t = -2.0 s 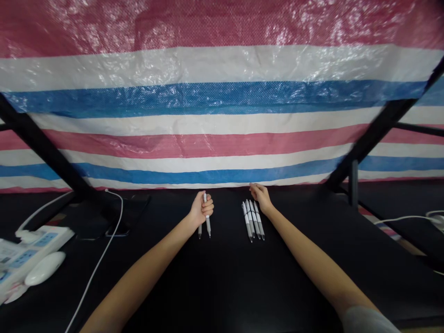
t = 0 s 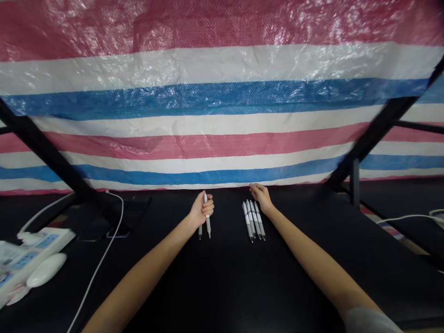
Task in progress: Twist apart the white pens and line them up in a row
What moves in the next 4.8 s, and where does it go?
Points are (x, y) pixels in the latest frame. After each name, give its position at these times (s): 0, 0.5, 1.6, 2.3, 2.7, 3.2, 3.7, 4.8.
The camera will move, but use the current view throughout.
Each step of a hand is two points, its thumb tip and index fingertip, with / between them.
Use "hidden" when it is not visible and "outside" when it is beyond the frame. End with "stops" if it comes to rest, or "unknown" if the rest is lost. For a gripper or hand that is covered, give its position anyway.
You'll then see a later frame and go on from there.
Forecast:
white pen with grey grip: (248, 221) (248, 221) (248, 221) (247, 221) (242, 215) (235, 197) (231, 202) (227, 202)
left hand: (207, 190)/(209, 197) (207, 191)/(210, 195) (209, 199)/(210, 201) (207, 196)/(209, 199) (208, 196)/(210, 198) (212, 198)/(212, 193) (216, 202)/(218, 202) (210, 195)/(209, 206)
right hand: (250, 183)/(252, 191) (250, 183)/(252, 191) (249, 184)/(251, 192) (242, 212)/(249, 212) (236, 208)/(242, 210) (234, 200)/(232, 199) (230, 205)/(227, 206) (235, 205)/(234, 206)

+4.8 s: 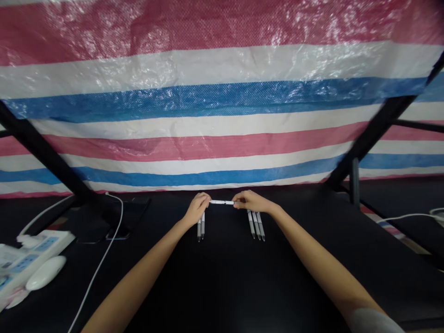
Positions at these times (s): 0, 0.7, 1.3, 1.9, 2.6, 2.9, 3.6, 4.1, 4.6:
left hand: (209, 197)/(209, 207) (215, 203)/(214, 201) (216, 205)/(215, 204) (214, 202)/(215, 206) (216, 207)/(215, 200) (215, 204)/(214, 202) (211, 199)/(206, 213) (210, 198)/(211, 200) (203, 192)/(202, 204)

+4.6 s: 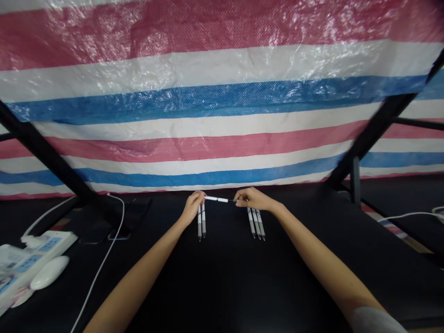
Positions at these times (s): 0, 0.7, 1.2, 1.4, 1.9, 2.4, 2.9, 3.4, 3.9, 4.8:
left hand: (203, 192)/(202, 204) (198, 190)/(196, 201) (200, 191)/(197, 202) (200, 191)/(198, 202) (204, 193)/(202, 204) (204, 192)/(202, 205) (206, 193)/(202, 205) (207, 194)/(203, 206) (206, 193)/(203, 206) (209, 195)/(210, 198)
right hand: (236, 205)/(235, 203) (241, 203)/(241, 201) (240, 205)/(239, 203) (240, 206)/(238, 203) (235, 207)/(234, 205) (229, 208)/(229, 209) stops

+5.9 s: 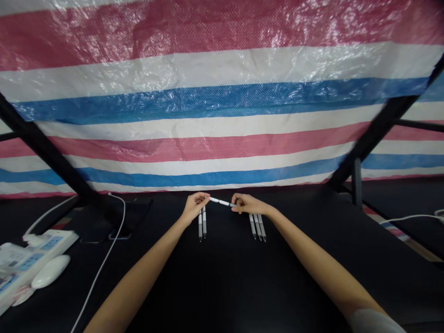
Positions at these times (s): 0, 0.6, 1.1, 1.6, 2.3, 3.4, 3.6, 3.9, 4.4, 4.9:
white pen with grey grip: (225, 203) (225, 202) (224, 202) (224, 201) (224, 202) (223, 204) (223, 205) (212, 205) (206, 211) (203, 209)
left hand: (210, 198)/(210, 197) (210, 198)/(210, 196) (210, 197)/(210, 196) (210, 197)/(210, 196) (210, 197)/(209, 196) (210, 198)/(209, 195) (210, 198)/(209, 195) (200, 190)/(199, 187) stops
right hand: (231, 210)/(233, 206) (231, 206)/(233, 207) (231, 205)/(232, 208) (231, 206)/(235, 211) (231, 205)/(233, 211) (230, 208)/(232, 213) (230, 208)/(232, 214) (229, 202)/(229, 209) (249, 182)/(248, 190) (252, 183)/(250, 191)

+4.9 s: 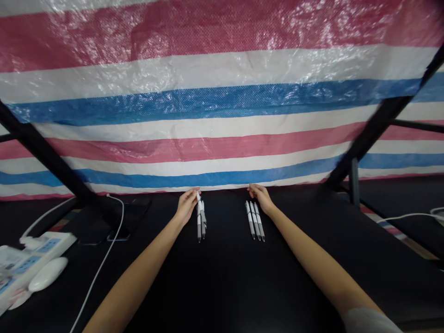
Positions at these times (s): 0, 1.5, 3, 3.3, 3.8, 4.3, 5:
white pen with grey grip: (202, 210) (202, 212) (201, 212) (207, 217) (208, 220) stops
white pen with grey grip: (250, 220) (250, 220) (250, 220) (250, 220) (250, 220) (249, 220) (236, 204)
left hand: (197, 190)/(199, 189) (197, 191)/(198, 191) (202, 193)/(203, 188) (209, 201)/(209, 194) (210, 204)/(212, 202) (211, 204)/(213, 203) (212, 202)/(215, 198)
right hand: (250, 183)/(249, 191) (249, 184)/(248, 192) (248, 186)/(247, 192) (247, 186)/(247, 193) (241, 193)/(244, 199) (237, 205)/(245, 205) (236, 204)/(233, 202)

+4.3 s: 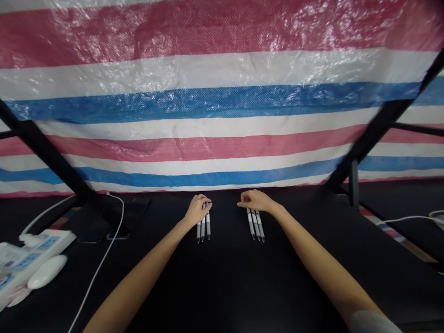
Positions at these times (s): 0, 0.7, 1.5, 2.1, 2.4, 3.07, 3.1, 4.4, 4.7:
white pen with grey grip: (250, 220) (237, 204) (228, 202) (226, 205) stops
right hand: (238, 205)/(245, 205) (236, 205)/(233, 202) (235, 206)/(233, 206) (236, 208)/(234, 208) stops

